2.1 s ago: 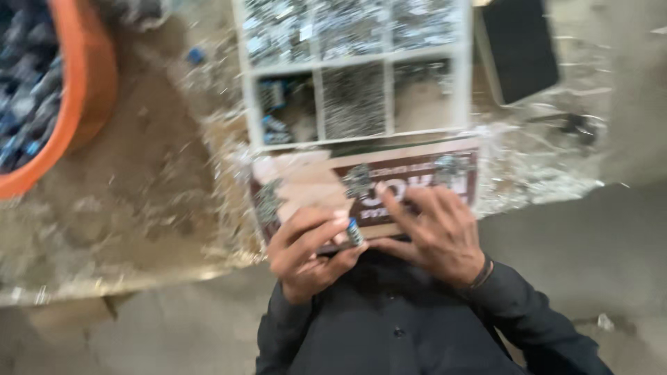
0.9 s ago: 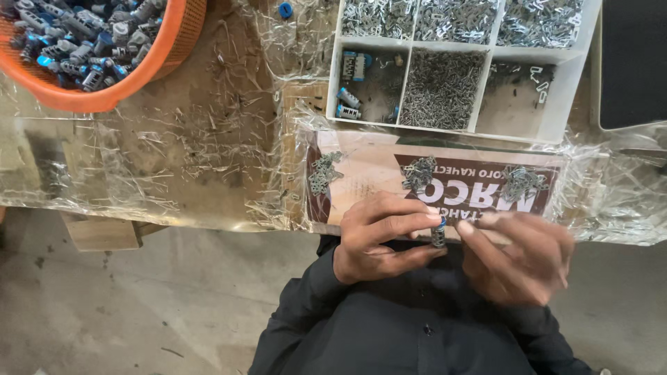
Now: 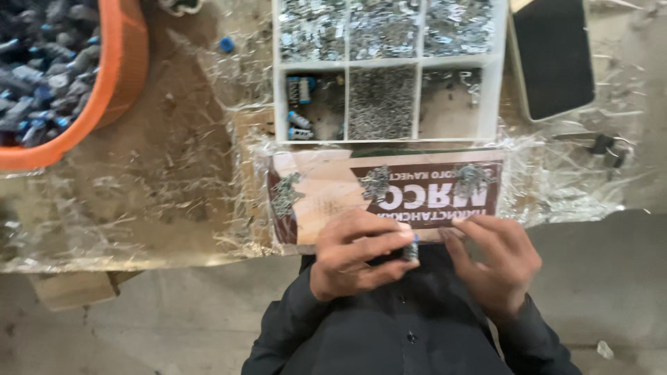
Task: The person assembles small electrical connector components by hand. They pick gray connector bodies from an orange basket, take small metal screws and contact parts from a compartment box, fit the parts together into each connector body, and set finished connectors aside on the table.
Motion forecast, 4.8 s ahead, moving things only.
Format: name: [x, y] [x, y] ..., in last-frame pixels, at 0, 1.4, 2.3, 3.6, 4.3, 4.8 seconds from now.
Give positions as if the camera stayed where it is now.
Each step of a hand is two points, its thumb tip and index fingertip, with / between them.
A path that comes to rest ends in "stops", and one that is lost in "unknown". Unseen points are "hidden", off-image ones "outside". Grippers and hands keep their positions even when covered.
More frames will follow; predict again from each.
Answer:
gray cylindrical body with blue cap: [412, 249] [419, 242] [412, 240] [391, 243] [418, 246] [420, 249]
left hand: [412, 263]/[407, 235] [419, 253]/[415, 227] [411, 251]/[416, 229] [396, 252]/[384, 227] [418, 256]/[411, 232] [418, 258]/[415, 235]
right hand: [447, 237]/[460, 221] [445, 232]/[449, 223] [426, 245]/[427, 232] [413, 270]/[420, 268] [427, 253]/[434, 243] [437, 254]/[442, 238]

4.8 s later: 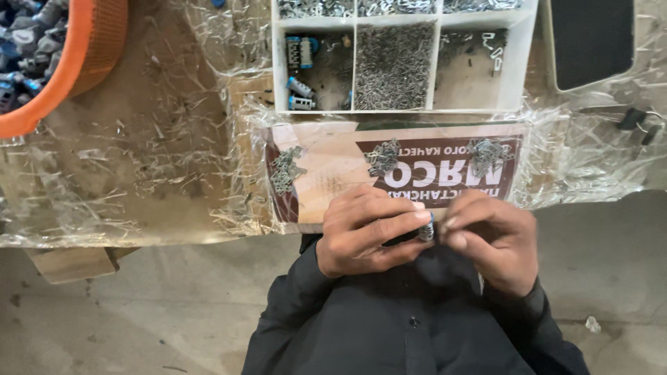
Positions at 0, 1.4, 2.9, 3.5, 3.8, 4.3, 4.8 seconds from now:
gray cylindrical body with blue cap: [426, 228] [440, 233] [437, 238] [435, 226] stops
left hand: [424, 238]/[422, 214] [437, 243]/[439, 215] [434, 246]/[436, 220] [434, 236]/[433, 213] [438, 239]/[436, 215] [435, 243]/[430, 211] [432, 243]/[435, 213]
right hand: [443, 234]/[448, 217] [466, 209]/[478, 208] [450, 231]/[451, 202] [443, 229]/[447, 211] [468, 224]/[486, 222] [443, 227]/[460, 225] [449, 226]/[457, 220]

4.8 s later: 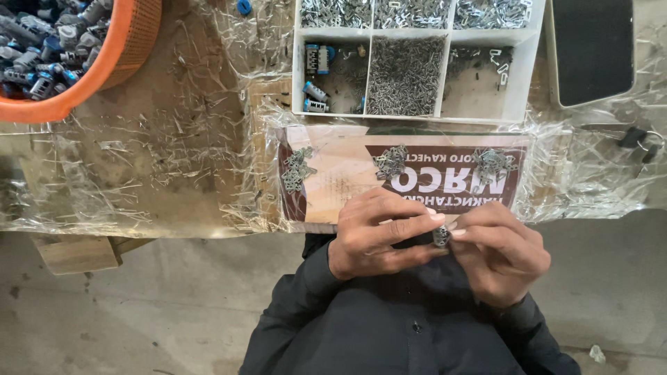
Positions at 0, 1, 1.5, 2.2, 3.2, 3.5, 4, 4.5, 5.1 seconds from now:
gray cylindrical body with blue cap: [441, 235] [441, 228] [456, 221] [448, 196] hidden hidden hidden hidden hidden
black-headed keys on a ring: [639, 142] [639, 142] [639, 142] [521, 207] hidden hidden hidden hidden hidden
black-headed keys on a ring: hidden hidden hidden hidden hidden hidden outside outside [623, 125]
gray cylindrical body with blue cap: [324, 59] [324, 59] [324, 59] [324, 59] [324, 59] [324, 59] [324, 59] [324, 59] [341, 89]
left hand: [434, 249]/[438, 218] [442, 244]/[442, 211] [435, 229]/[456, 212] [438, 201]/[449, 182] [401, 200]/[386, 181] [365, 179]/[351, 162] [344, 164]/[332, 143] [370, 143]/[364, 123] [317, 69]/[325, 42]
right hand: [452, 234]/[459, 228] [455, 233]/[460, 227] [516, 215]/[520, 204] [545, 197]/[560, 194] [558, 74]/[561, 61] [552, 89]/[549, 71] outside [657, 75]/outside [592, 126]/[606, 119]

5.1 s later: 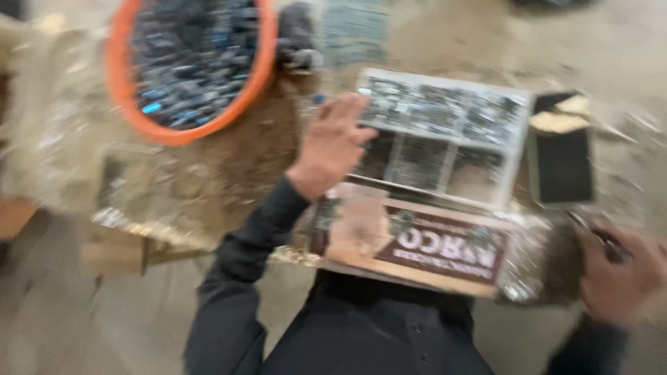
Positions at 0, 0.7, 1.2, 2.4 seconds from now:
gray cylindrical body with blue cap: [376, 166] [389, 199] [390, 207] [417, 170]
left hand: [360, 151]/[370, 135] [388, 208]/[393, 181] [394, 214]/[394, 190] [414, 184]/[422, 154]
right hand: [585, 240]/[597, 237] outside [502, 371]/[502, 366] outside/[489, 360]

